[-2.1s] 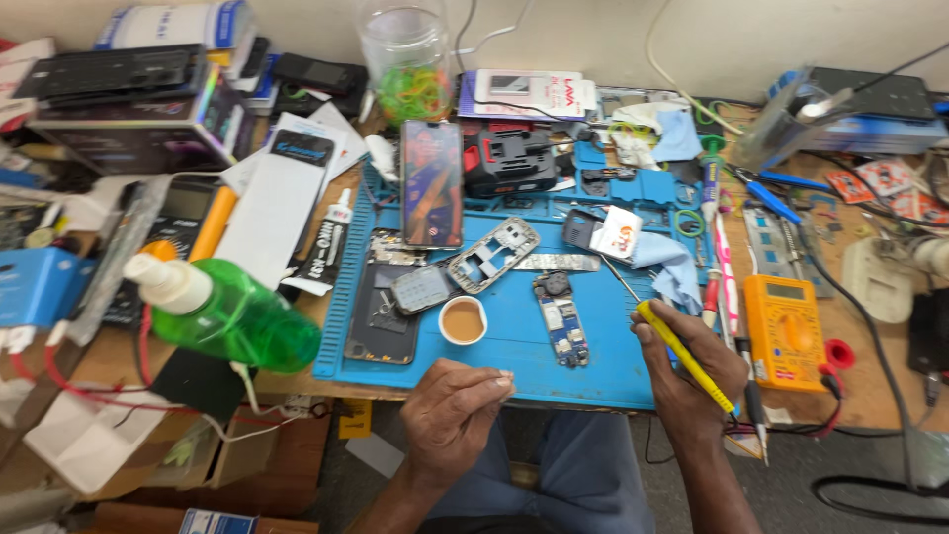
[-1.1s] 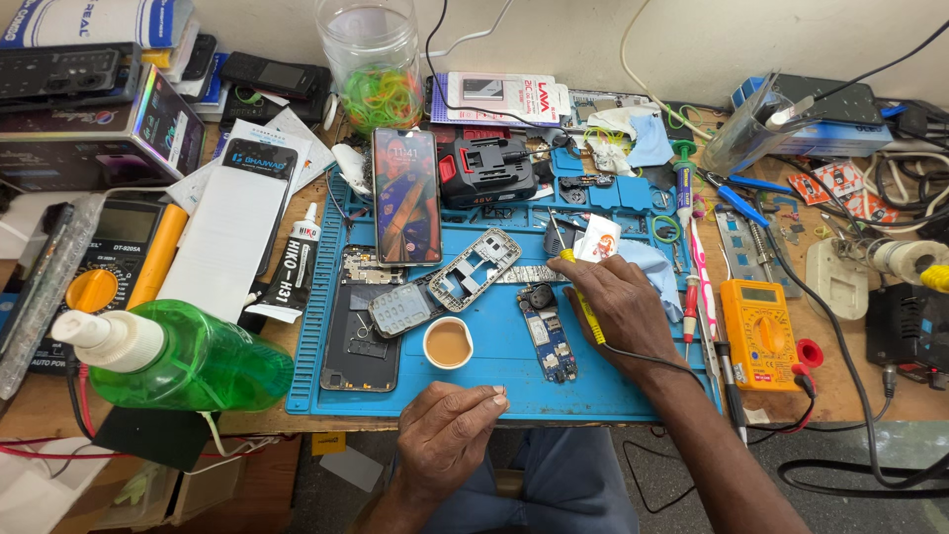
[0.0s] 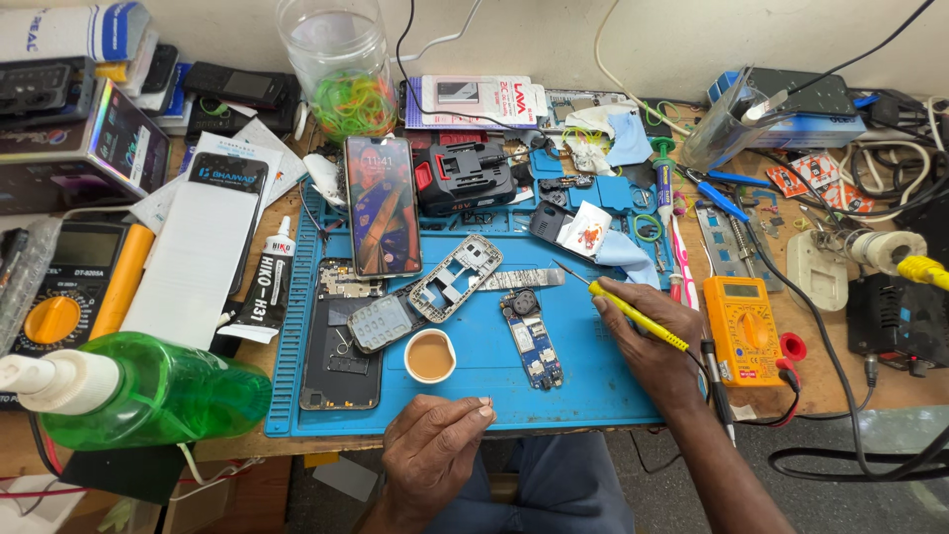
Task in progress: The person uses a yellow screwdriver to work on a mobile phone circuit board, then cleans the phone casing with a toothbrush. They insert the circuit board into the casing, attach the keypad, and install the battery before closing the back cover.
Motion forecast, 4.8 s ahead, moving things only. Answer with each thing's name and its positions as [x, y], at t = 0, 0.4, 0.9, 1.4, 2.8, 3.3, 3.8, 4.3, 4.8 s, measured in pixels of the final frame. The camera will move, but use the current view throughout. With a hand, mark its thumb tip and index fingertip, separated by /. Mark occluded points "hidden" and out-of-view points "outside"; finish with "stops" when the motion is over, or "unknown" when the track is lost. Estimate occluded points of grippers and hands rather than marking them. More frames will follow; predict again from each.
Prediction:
yellow screwdriver-like tool: [630, 311] [632, 312] [632, 310] [650, 312] [626, 444] [624, 443] stops
left hand: [490, 423]/[488, 413] [493, 423]/[491, 413] [492, 425]/[491, 416] [506, 413]/[504, 403] [524, 406]/[515, 402] stops
right hand: [599, 304]/[605, 279] [600, 301]/[605, 279] [598, 303]/[603, 280] [616, 298]/[621, 278] [587, 420]/[590, 403] [585, 419]/[587, 404] stops

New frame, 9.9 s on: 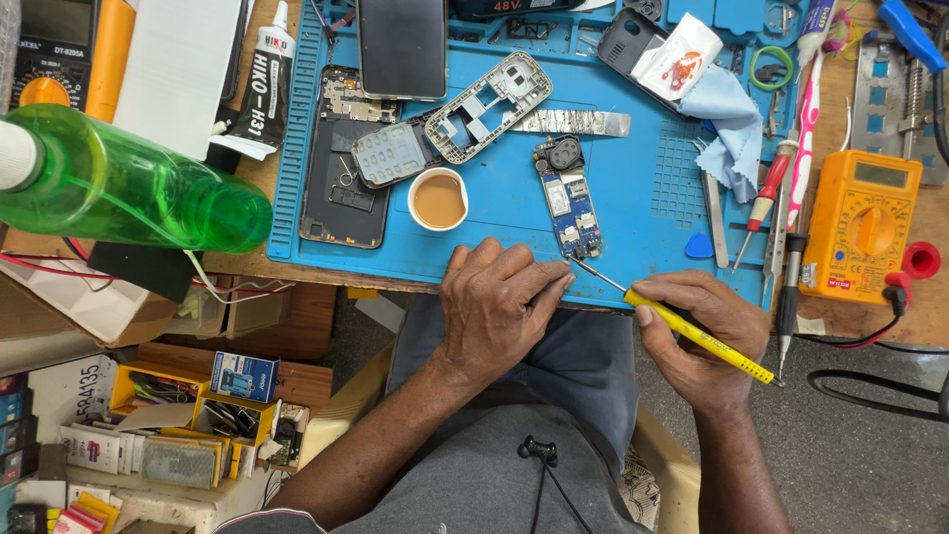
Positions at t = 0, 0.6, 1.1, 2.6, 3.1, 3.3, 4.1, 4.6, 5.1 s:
yellow screwdriver-like tool: [684, 328] [690, 326] [683, 329] [717, 329] outside outside hidden hidden hidden
phone circuit board: [568, 197] [568, 197] [568, 197] [568, 197] [568, 197] [568, 197] [568, 197] [568, 197] [624, 213]
left hand: [571, 283]/[562, 272] [570, 283]/[562, 274] [572, 285]/[561, 275] [571, 296]/[567, 274] [469, 355]/[472, 330] [478, 363]/[479, 338] [444, 366]/[364, 300] [523, 378]/[470, 295] [539, 289]/[543, 213]
right hand: [639, 303]/[643, 282] [646, 299]/[650, 281] [639, 305]/[642, 284] [677, 301]/[679, 291] outside outside unknown

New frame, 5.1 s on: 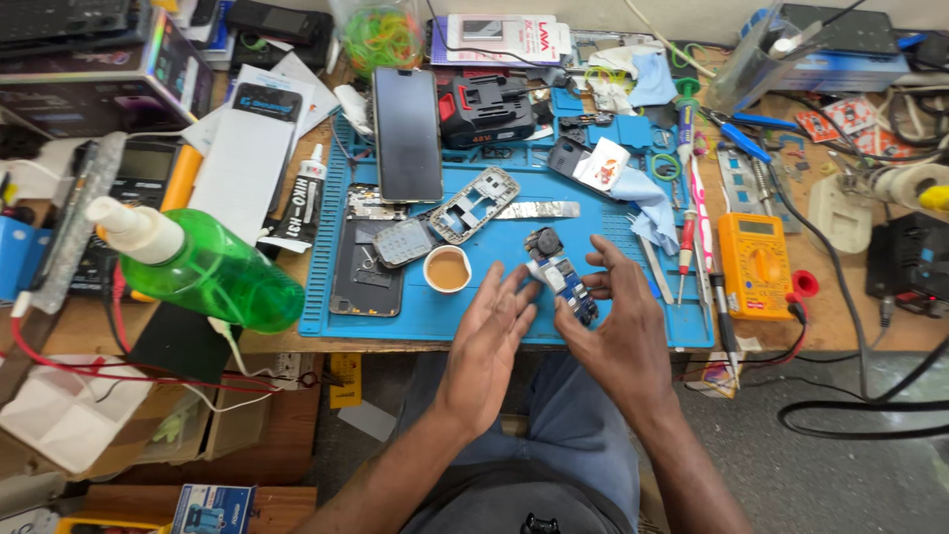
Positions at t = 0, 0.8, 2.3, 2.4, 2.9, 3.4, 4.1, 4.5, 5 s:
phone circuit board: [560, 276] [598, 313] hidden hidden [601, 274] stops
grey phone casing frame: [473, 205] [473, 205] [577, 267] [584, 265] [636, 279] [649, 286] [661, 307] [632, 285] [626, 299]
pink and white toothbrush: [701, 211] [701, 211] [757, 155] [810, 176] [658, 373] [659, 378] [669, 364] [650, 321] [674, 285]
left hand: [506, 297]/[503, 265] [589, 306]/[602, 270] [542, 226]/[583, 198] [549, 229]/[593, 201] [604, 251]/[664, 238] [617, 259]/[682, 246] [637, 268]/[693, 262] [609, 262]/[667, 254] [597, 264]/[654, 255]
right hand: [563, 303]/[596, 237] [598, 315]/[613, 268] [755, 160]/[757, 164] [814, 196]/[798, 189] [687, 428]/[696, 391] [685, 434]/[685, 396] [687, 425]/[695, 370] [674, 402]/[676, 351] [695, 369]/[704, 319]

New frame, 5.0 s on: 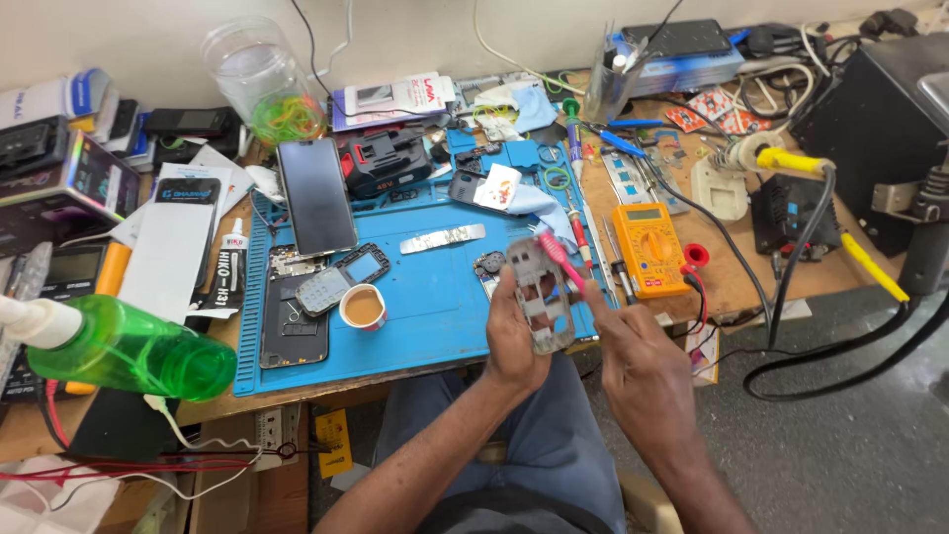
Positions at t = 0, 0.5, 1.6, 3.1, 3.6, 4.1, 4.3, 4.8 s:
phone circuit board: [489, 273] [489, 273] [489, 273] [489, 273] [489, 273] [489, 273] [477, 265] [525, 247]
grey phone casing frame: [540, 294] [507, 275] [905, 419] [839, 390] [603, 438] [447, 412] [434, 389] [455, 314]
pink and white toothbrush: [572, 271] [553, 356] outside outside [794, 484] [499, 224] [493, 230] [493, 230]
left hand: [499, 267]/[550, 249] [478, 246]/[528, 222] [521, 316]/[543, 264] [682, 180]/[681, 155] [567, 402]/[623, 355] [379, 369]/[454, 350] [370, 353]/[430, 327] [405, 280]/[436, 250]
right hand: [608, 344]/[598, 295] [577, 389]/[571, 349] [852, 433]/[852, 416] [863, 427]/[868, 416] [692, 478]/[682, 446] [531, 277]/[532, 239] [498, 294]/[496, 241] [548, 273]/[550, 226]

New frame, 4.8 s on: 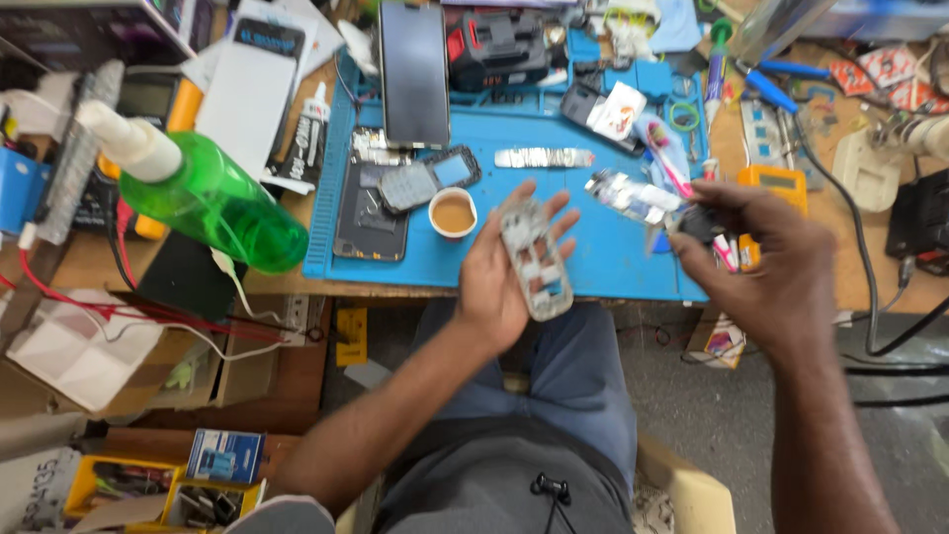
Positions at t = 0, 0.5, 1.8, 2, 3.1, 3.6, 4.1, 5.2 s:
phone circuit board: [649, 205] [674, 228] [599, 217] [603, 222] [571, 216] [570, 214] [543, 221] [614, 187]
grey phone casing frame: [535, 261] [576, 288] [576, 288] [576, 288] [576, 288] [576, 288] [576, 288] hidden
pink and white toothbrush: [675, 171] [675, 171] [675, 171] [675, 171] [675, 171] [675, 171] [742, 200] [760, 213]
light blue cloth: [667, 156] [667, 156] [667, 156] [667, 156] [667, 156] [667, 156] [667, 156] [771, 206]
left hand: [493, 213]/[532, 186] [599, 207]/[611, 160] [585, 173]/[633, 185] [588, 178]/[636, 196] [578, 198]/[606, 186] [573, 196]/[602, 184] [545, 195]/[592, 175] [616, 162]/[665, 126]
right hand: [674, 242]/[695, 187] [707, 230]/[719, 203] [630, 266]/[624, 234] [624, 273]/[626, 236] [614, 282]/[609, 272] [626, 273]/[614, 261] [703, 248]/[713, 226] [768, 238]/[787, 191]

